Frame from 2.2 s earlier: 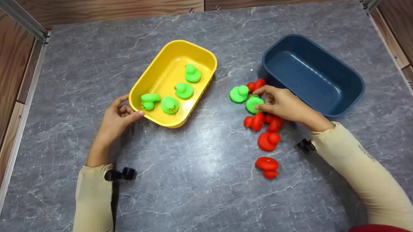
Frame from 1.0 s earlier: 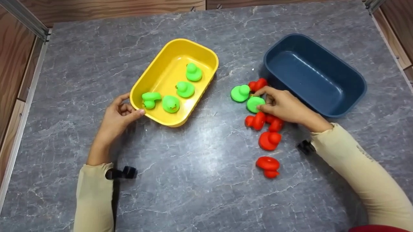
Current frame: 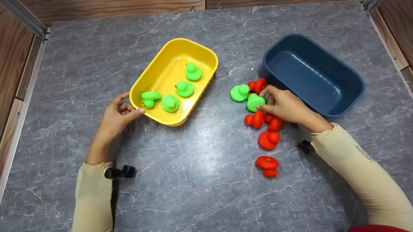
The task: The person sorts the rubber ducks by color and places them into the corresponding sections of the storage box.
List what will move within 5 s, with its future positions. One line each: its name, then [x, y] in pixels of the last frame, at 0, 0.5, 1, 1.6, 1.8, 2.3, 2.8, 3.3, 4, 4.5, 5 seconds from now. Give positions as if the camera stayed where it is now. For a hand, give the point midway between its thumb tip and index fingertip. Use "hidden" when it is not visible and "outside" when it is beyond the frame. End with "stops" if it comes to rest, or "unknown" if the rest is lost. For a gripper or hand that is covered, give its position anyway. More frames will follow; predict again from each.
green rubber duck: [256, 102] [256, 101] [255, 97] [250, 87] [246, 83] [237, 79] [228, 75] [214, 76] [199, 79] [193, 81] [191, 86]
right hand: [263, 106] [263, 106] [262, 102] [258, 93] [254, 90] [246, 85] [237, 81] [224, 82] [209, 83] [203, 86] [201, 89]

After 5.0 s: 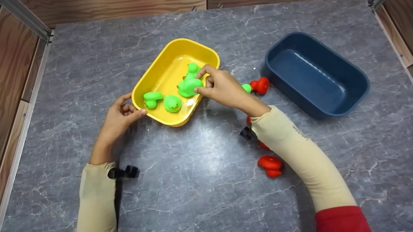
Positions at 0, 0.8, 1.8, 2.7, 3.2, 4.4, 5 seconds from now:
green rubber duck: [246, 88] [246, 88] [246, 88] [246, 88] [246, 88] [240, 95] [239, 93]
right hand: [202, 89] [205, 89] [228, 86] [240, 87] [243, 89] [249, 94] [249, 94]

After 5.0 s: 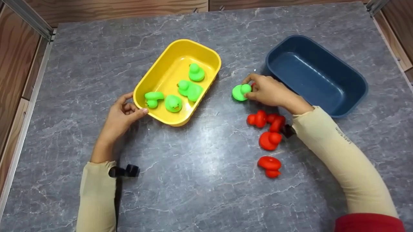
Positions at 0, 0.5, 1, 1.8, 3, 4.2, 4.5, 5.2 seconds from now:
green rubber duck: [241, 92] [238, 92] [236, 92] [230, 89] [209, 92] [194, 93] [190, 95] [185, 100]
right hand: [249, 95] [246, 95] [244, 95] [239, 92] [217, 96] [202, 96] [199, 99] [194, 104]

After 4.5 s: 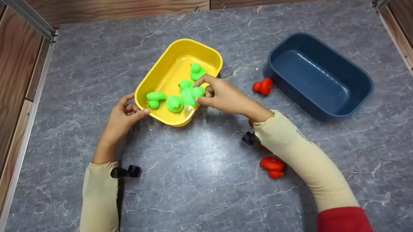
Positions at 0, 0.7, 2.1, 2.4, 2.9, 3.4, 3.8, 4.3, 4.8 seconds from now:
green rubber duck: [192, 95] [186, 101] [186, 108] stops
left hand: [152, 105] [152, 105] [152, 105] [150, 104] [149, 102] [154, 105] [165, 110] [185, 122] [217, 130]
right hand: [201, 99] [196, 104] [206, 99] [215, 97] [233, 88] [259, 83] [281, 80] [309, 73] [349, 63]

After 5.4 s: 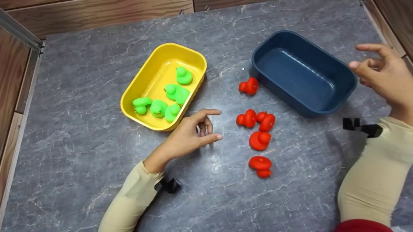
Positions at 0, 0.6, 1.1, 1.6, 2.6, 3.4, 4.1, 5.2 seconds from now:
left hand: [227, 128] [242, 121] [245, 119] [246, 122] [247, 124] [248, 124] [248, 124] [255, 122]
right hand: [353, 62] [353, 68] [354, 71] [350, 74] [348, 76] stops

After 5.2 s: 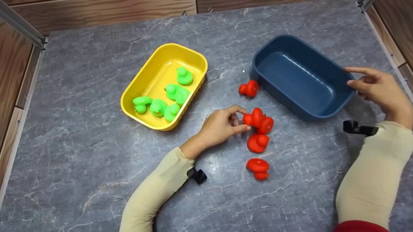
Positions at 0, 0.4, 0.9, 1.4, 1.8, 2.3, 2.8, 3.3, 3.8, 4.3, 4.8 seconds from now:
red rubber duck: [254, 118] [261, 110] [273, 94] [277, 82] [284, 77] [290, 75] [287, 70] [289, 71] [286, 78] stops
left hand: [254, 124] [261, 116] [271, 104] [278, 93] [284, 88] [290, 85] [289, 81] [290, 81] [294, 84] [291, 101] [281, 117]

